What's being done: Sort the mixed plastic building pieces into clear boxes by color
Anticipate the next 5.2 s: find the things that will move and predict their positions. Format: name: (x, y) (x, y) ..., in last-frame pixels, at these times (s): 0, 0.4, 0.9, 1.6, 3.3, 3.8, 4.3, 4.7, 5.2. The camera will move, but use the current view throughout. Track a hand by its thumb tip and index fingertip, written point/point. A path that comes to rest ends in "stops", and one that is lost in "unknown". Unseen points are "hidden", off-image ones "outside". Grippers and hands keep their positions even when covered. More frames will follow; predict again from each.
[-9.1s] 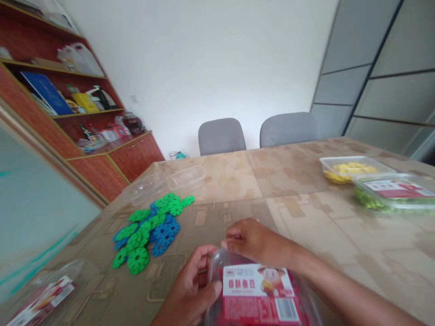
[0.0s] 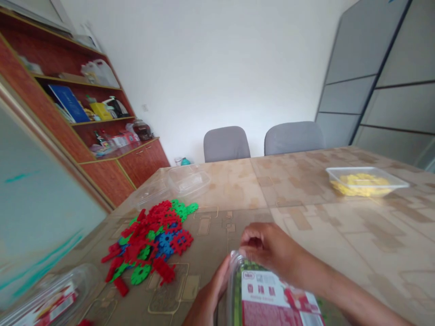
clear box for lime pieces: (275, 303) (280, 310) (288, 314) (270, 311) outside outside outside (264, 301) (150, 270)
clear lid with pink and white label: (277, 297) (280, 303) (281, 306) (282, 294) (44, 275) (60, 271) stops
bunch of lime green pieces: (262, 306) (271, 315) (277, 318) hidden (216, 313) (216, 313) (216, 313) (265, 297) (164, 258)
left hand: (228, 251)/(247, 259) (230, 264)/(245, 264) unknown
right hand: (243, 252)/(243, 260) (242, 257)/(244, 261) (239, 260)/(241, 266) (240, 262)/(249, 264) (246, 239)/(253, 250) unknown

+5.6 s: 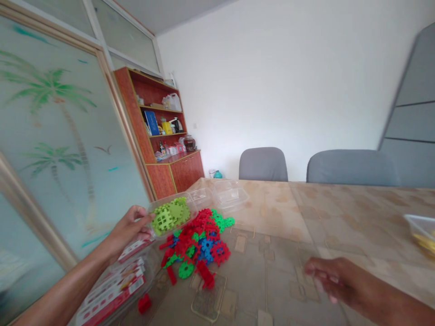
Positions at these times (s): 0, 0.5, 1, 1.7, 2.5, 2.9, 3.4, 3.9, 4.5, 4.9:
clear box for lime pieces: (171, 215) (177, 214) (178, 195) (194, 191) stops
bunch of lime green pieces: (171, 216) (184, 217) (185, 223) stops
clear box for yellow discs: (423, 233) (423, 233) (423, 233) (423, 233) (423, 233) (344, 280) (296, 308) (293, 313) (295, 318) (296, 316)
plain clear lid: (423, 224) (423, 224) (423, 224) (423, 224) (423, 224) (351, 268) (297, 302) (294, 309) (294, 315) (291, 307)
bunch of yellow discs: (425, 241) (425, 241) (425, 241) (425, 241) (425, 241) (350, 279) (288, 310) (290, 318) (294, 324) outside
left hand: (161, 216)/(146, 216) (172, 221)/(163, 213) (175, 212)/(170, 205) (186, 187)/(184, 188) (242, 237)/(246, 224) (303, 302)/(306, 254) outside/(259, 262) outside/(268, 278) outside/(278, 287) outside/(281, 288)
right hand: (314, 280)/(319, 294) (315, 282)/(316, 293) (315, 279)/(313, 290) (327, 260)/(322, 267) outside unknown

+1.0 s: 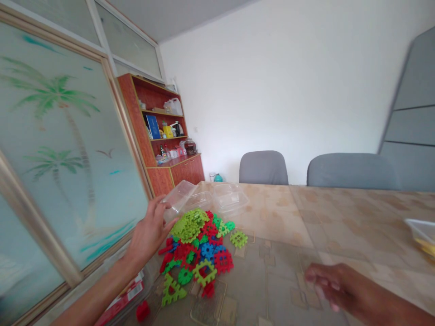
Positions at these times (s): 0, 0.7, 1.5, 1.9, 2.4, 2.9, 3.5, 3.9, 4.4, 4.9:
clear box for lime pieces: (178, 199) (194, 195) (196, 198) stops
clear box for yellow discs: (423, 237) (423, 237) (423, 237) (355, 279) (296, 315) (294, 320) outside (296, 324) (302, 318) (297, 307)
plain clear lid: (423, 228) (423, 228) (423, 228) (354, 273) (298, 308) (294, 315) (294, 321) (291, 312) (303, 309) (299, 300)
bunch of yellow discs: (426, 246) (426, 246) (426, 246) (352, 284) (289, 317) (291, 325) outside outside (301, 325) (293, 315)
left hand: (175, 216)/(170, 208) (186, 191)/(184, 191) (242, 241)/(245, 228) (305, 309)/(307, 259) outside/(259, 267) outside/(269, 284) outside/(279, 294) outside/(281, 295) outside/(258, 271) outside/(265, 274)
right hand: (315, 284)/(314, 296) (327, 265)/(323, 273) outside unknown

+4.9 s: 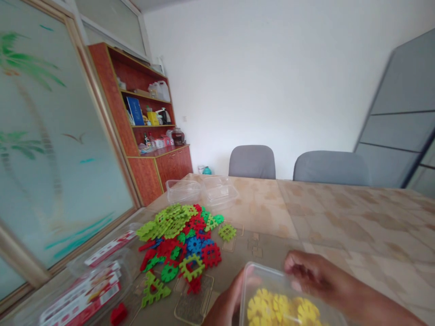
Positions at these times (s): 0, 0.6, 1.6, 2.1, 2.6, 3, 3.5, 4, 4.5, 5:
clear box for yellow discs: (289, 303) (293, 315) (290, 309) (290, 309) (290, 309) (290, 309) (279, 280) (258, 254) (184, 181) (159, 193)
plain clear lid: (291, 296) (300, 304) (249, 293) (217, 286) (77, 306) (88, 290) stops
bunch of yellow discs: (283, 310) (282, 317) (285, 312) (285, 312) (285, 312) (285, 312) (266, 278) (252, 253) (183, 183) (159, 196)
left hand: outside/(252, 267) outside/(244, 263) (244, 317)/(249, 269) (190, 237)/(195, 217) (59, 279)/(58, 274) (124, 266)/(129, 250) (255, 298)/(244, 283) (225, 235)/(236, 247) (171, 172)/(171, 183) (153, 186)/(152, 190)
right hand: (289, 278)/(296, 286) (309, 269)/(314, 278) unknown

